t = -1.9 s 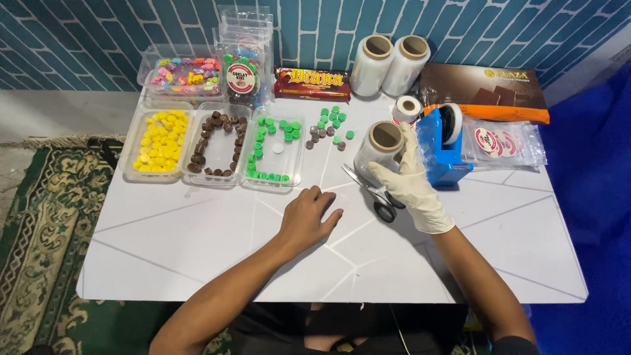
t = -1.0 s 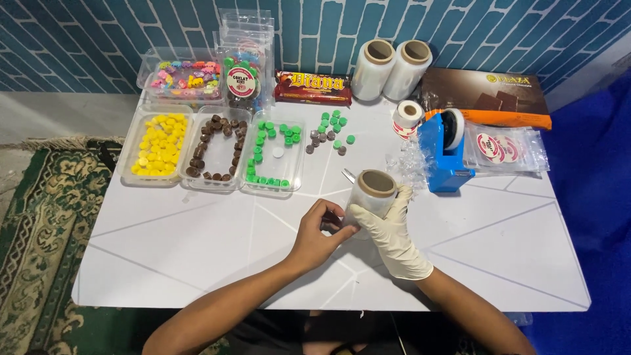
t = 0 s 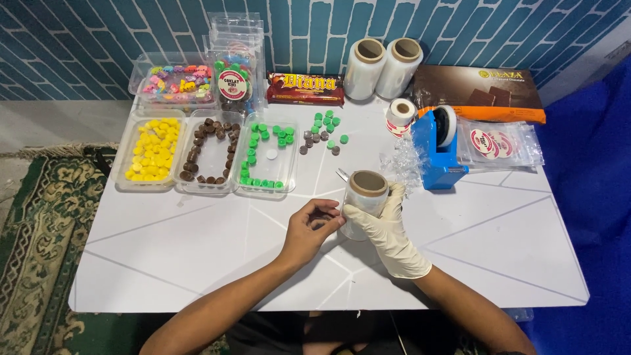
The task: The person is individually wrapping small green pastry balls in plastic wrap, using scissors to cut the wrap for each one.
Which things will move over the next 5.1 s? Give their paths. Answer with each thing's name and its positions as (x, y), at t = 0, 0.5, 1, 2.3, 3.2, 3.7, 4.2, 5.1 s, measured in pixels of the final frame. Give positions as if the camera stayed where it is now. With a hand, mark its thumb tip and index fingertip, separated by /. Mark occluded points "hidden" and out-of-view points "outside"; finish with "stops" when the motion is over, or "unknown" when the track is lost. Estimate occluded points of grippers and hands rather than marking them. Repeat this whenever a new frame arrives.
roll of clear plastic wrap: (364, 202) (362, 203) (360, 202) (360, 206) (359, 216) stops
left hand: (344, 220)/(337, 205) (344, 222)/(338, 209) (338, 216)/(337, 207) (339, 220)/(337, 202) (326, 205)/(333, 212) (323, 202)/(327, 209) stops
right hand: (333, 207)/(367, 183) (339, 211)/(374, 185) (341, 204)/(370, 182) (352, 200)/(377, 185) (349, 201)/(359, 188) (345, 203)/(353, 185) (340, 202)/(352, 183) (340, 201)/(353, 181)

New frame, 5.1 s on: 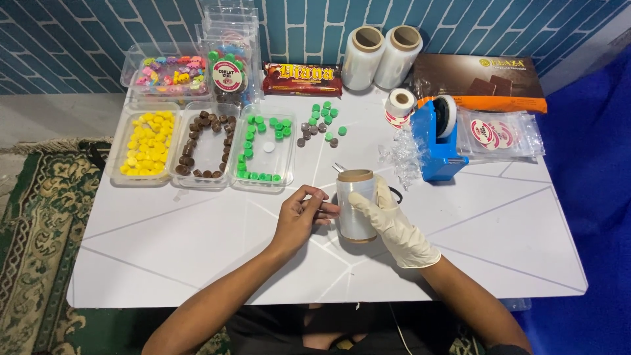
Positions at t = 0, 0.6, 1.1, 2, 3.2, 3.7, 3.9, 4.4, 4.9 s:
roll of clear plastic wrap: (356, 206) (364, 203) (379, 189) (371, 143) (366, 139) stops
black-handled scissors: (339, 168) (339, 168) (339, 168) (339, 168) (370, 193) (376, 201) (369, 197) stops
left hand: (320, 192)/(325, 198) (310, 187)/(315, 193) (303, 185)/(308, 192) (293, 168)/(298, 173) (284, 165)/(288, 169) stops
right hand: (339, 194)/(352, 173) (343, 199)/(359, 172) (366, 177)/(384, 155) (356, 150)/(392, 122) (383, 200)/(382, 186) (382, 220)/(382, 182) (375, 219)/(374, 191) (372, 196)/(370, 206) (367, 206)/(369, 204)

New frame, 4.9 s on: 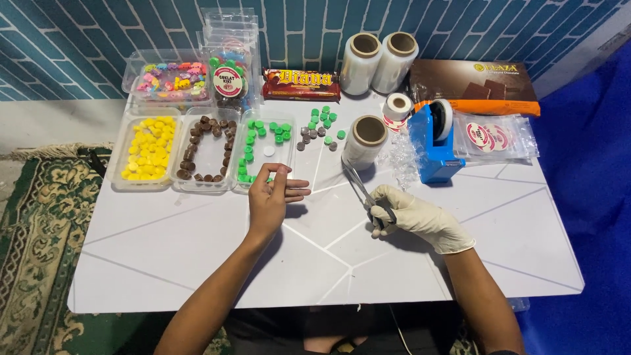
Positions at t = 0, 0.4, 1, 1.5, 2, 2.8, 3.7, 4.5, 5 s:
black-handled scissors: (371, 200) (370, 201) (369, 199) (367, 200) (370, 197) (369, 195) (364, 184) (371, 178) (393, 185)
piece of clear plastic wrap: hidden hidden hidden hidden hidden hidden hidden (323, 190) (329, 202)
left hand: (281, 168)/(288, 172) (280, 166)/(286, 171) (278, 165)/(285, 169) (277, 165)/(284, 169) (278, 166)/(284, 169) (277, 165)/(284, 169) (278, 166)/(284, 171) (280, 169)/(286, 174) (298, 182)/(300, 188)
right hand: (367, 208)/(368, 207) (370, 212)/(373, 210) (367, 210)/(367, 203) (369, 213)/(370, 208) (365, 220)/(369, 200) (362, 217)/(368, 198) (359, 196)/(358, 189) (364, 192)/(372, 175) (379, 210)/(389, 181)

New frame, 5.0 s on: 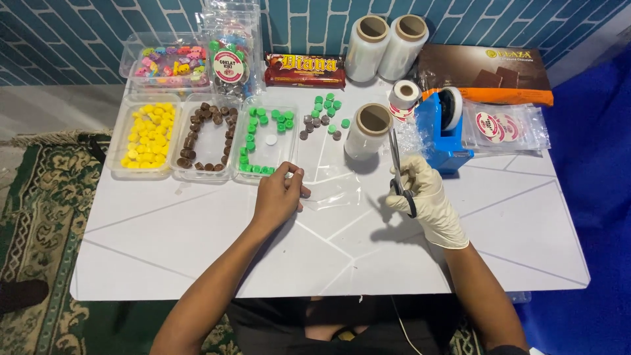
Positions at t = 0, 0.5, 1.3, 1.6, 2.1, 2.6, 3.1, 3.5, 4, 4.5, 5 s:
black-handled scissors: (397, 177) (396, 179) (381, 228) (376, 240) (363, 224) (355, 223) (353, 225) (353, 225) (351, 217) (351, 212) (349, 209)
piece of clear plastic wrap: (330, 192) (336, 192) (340, 196) (339, 193) stops
left hand: (299, 172)/(301, 177) (308, 193)/(305, 173) (317, 182)/(314, 187) (309, 181)/(307, 183) stops
right hand: (382, 201)/(392, 172) (383, 201)/(391, 173) (379, 236)/(373, 244) (370, 244)/(380, 254) (349, 223)/(363, 241) (340, 222)/(356, 238) (339, 224)/(353, 239) (338, 231)/(354, 239) (336, 218)/(353, 231) (338, 212)/(354, 226) (331, 208)/(352, 220)

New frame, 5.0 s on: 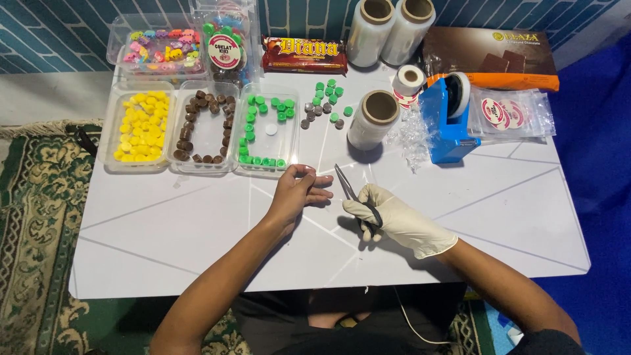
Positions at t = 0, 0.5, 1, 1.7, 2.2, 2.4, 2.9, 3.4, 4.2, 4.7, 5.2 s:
black-handled scissors: (356, 201) (355, 193) (353, 188) (416, 191) stops
piece of clear plastic wrap: (348, 182) (348, 182) (344, 182) (355, 183) (354, 178) (349, 178) (344, 170) (351, 172) (345, 177) (337, 184) (339, 180)
left hand: (313, 174)/(312, 170) (313, 173)/(310, 170) (312, 173)/(310, 169) (317, 168)/(318, 167) (330, 180)/(330, 176) (330, 180)/(334, 177) (339, 193)/(332, 174) (340, 189)/(340, 173) (336, 185)/(343, 185) (329, 178)/(334, 179) (329, 179)/(334, 181)
right hand: (338, 200)/(359, 212) (340, 190)/(359, 204) (334, 184)/(355, 194) (421, 203)/(425, 194) (391, 189)/(384, 179) (354, 171)/(340, 168) (354, 158)/(348, 157) (366, 154)/(356, 155) (388, 159)/(342, 165) (346, 176)/(332, 176) (343, 179)/(338, 178)

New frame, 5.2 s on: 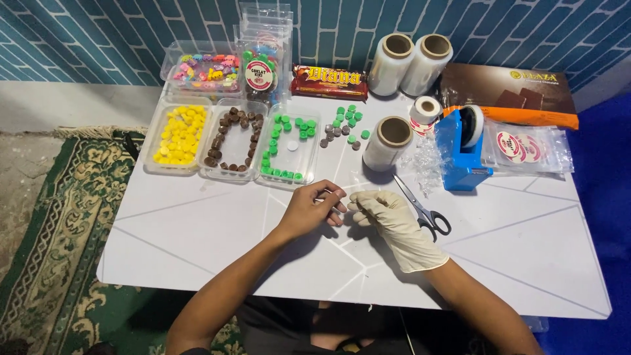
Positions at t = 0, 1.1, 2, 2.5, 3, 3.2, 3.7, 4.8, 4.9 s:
small brown pastry ball: hidden (245, 115) (356, 204) (356, 206) (356, 205) (356, 204) (357, 200) (364, 191) (361, 192)
left hand: (341, 193)/(345, 196) (244, 121)/(247, 109) (353, 206)/(358, 198) (354, 208)/(358, 201) (355, 207)/(357, 201) (355, 206)/(355, 200) (347, 199)/(340, 182) (360, 209)/(344, 185) (356, 206)/(348, 191)
right hand: (354, 195)/(350, 195) (356, 193)/(351, 195) (359, 189)/(354, 191) (358, 189)/(353, 191) (360, 191)/(356, 194) (358, 191)/(353, 194) (358, 198)/(355, 188) (361, 193)/(365, 178) (361, 194)/(365, 181)

